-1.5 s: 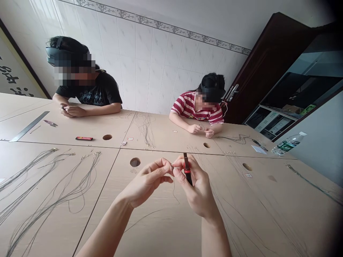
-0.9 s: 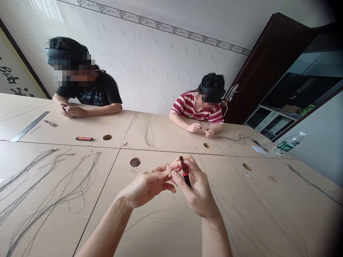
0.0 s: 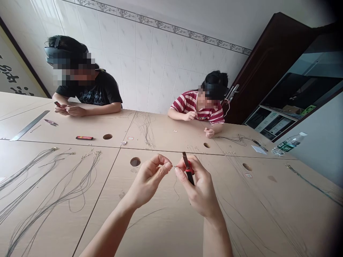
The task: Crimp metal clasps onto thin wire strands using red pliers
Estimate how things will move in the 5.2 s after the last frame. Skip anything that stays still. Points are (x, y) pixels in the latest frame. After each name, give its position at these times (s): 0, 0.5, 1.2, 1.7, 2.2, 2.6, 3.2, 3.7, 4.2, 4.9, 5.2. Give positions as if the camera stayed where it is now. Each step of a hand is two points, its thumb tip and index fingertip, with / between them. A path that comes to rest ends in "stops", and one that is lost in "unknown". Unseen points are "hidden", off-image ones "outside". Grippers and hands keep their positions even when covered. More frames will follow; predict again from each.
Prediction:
left hand: (171, 162)/(169, 171) (170, 163)/(170, 170) (169, 164)/(169, 172) (169, 165)/(168, 173) (169, 166)/(168, 176) (171, 166)/(169, 177) (172, 167)/(170, 177) (174, 166)/(179, 171) (175, 168)/(174, 175) (170, 164)/(169, 172) (168, 164)/(168, 171)

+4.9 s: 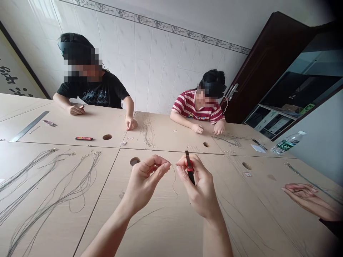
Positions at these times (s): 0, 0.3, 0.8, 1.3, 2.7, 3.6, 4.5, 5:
red and black pliers: (190, 168) (188, 169) (183, 175) (191, 170) (182, 177) (183, 173) (178, 170) (180, 169)
thin wire strand with metal clasp: (175, 176) (173, 174) (166, 169) (173, 179) (167, 187) (164, 184) (160, 182) (155, 174)
left hand: (169, 164)/(169, 172) (167, 164)/(167, 170) (160, 159)/(160, 165) (168, 165)/(167, 174) (172, 169)/(172, 177) (170, 172)/(169, 177) (165, 169)/(165, 177) (158, 156)/(158, 165)
right hand: (179, 167)/(179, 169) (178, 167)/(177, 169) (172, 170)/(170, 178) (180, 168)/(178, 166) (172, 174)/(172, 177) (173, 171)/(173, 175) (165, 170)/(169, 177) (167, 166)/(167, 166)

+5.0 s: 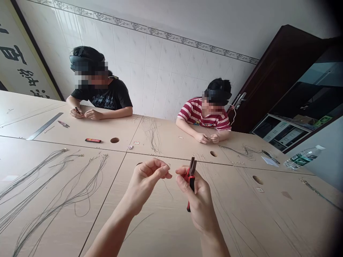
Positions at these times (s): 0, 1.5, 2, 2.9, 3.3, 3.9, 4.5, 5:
red and black pliers: (191, 179) (183, 171) (185, 173) (176, 176) stops
thin wire strand with metal clasp: (165, 183) (167, 178) (170, 178) (165, 176) (165, 176) (166, 177) (165, 180) (165, 176)
right hand: (178, 175)/(177, 176) (171, 168)/(171, 174) (175, 169)/(175, 174) (169, 173)/(168, 177) stops

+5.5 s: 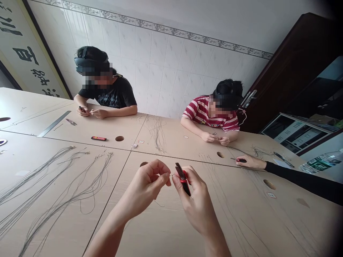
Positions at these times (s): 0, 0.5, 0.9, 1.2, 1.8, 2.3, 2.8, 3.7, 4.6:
left hand: (168, 173)/(167, 179) (164, 175)/(165, 178) (161, 176)/(166, 179) (162, 173)/(168, 177) (169, 174)/(170, 183) (170, 172)/(171, 182) (170, 171)/(168, 181) (168, 171)/(165, 183) (169, 162)/(178, 172)

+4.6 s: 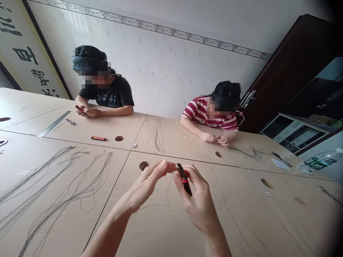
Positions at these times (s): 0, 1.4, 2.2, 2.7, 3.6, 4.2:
red and black pliers: (184, 180) (178, 186) (186, 181) stops
thin wire strand with metal clasp: (170, 179) (159, 177) (170, 175) (172, 177) stops
left hand: (167, 161)/(176, 171) (62, 167)/(98, 136) (168, 161)/(177, 167) (169, 164)/(172, 184) (172, 173)/(171, 185) (173, 173)/(172, 183)
right hand: (178, 176)/(176, 179) (171, 183)/(171, 188) (176, 176)/(177, 185) (178, 176)/(178, 185) stops

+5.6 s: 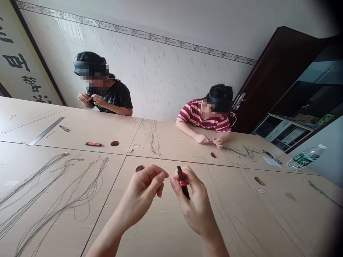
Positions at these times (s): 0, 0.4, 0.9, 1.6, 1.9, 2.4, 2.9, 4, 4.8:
red and black pliers: (183, 183) (183, 183) (183, 183) (182, 183) (183, 183) (190, 179) (184, 179) (180, 185) (184, 181)
thin wire strand with metal clasp: (168, 178) (169, 179) (169, 179) (169, 178) (169, 178) (178, 186) (161, 176) (167, 178) (169, 179)
left hand: (164, 173)/(166, 184) (166, 175)/(166, 187) (166, 174)/(164, 188) (165, 168)/(164, 185) (165, 168)/(166, 185) (179, 188)/(174, 206) unknown
right hand: (174, 179)/(174, 185) (175, 179)/(175, 186) (174, 179)/(176, 187) (175, 179)/(175, 186) (175, 178)/(174, 185) (181, 173)/(182, 181) (175, 174)/(178, 184) (172, 180)/(172, 185) (173, 176)/(176, 184)

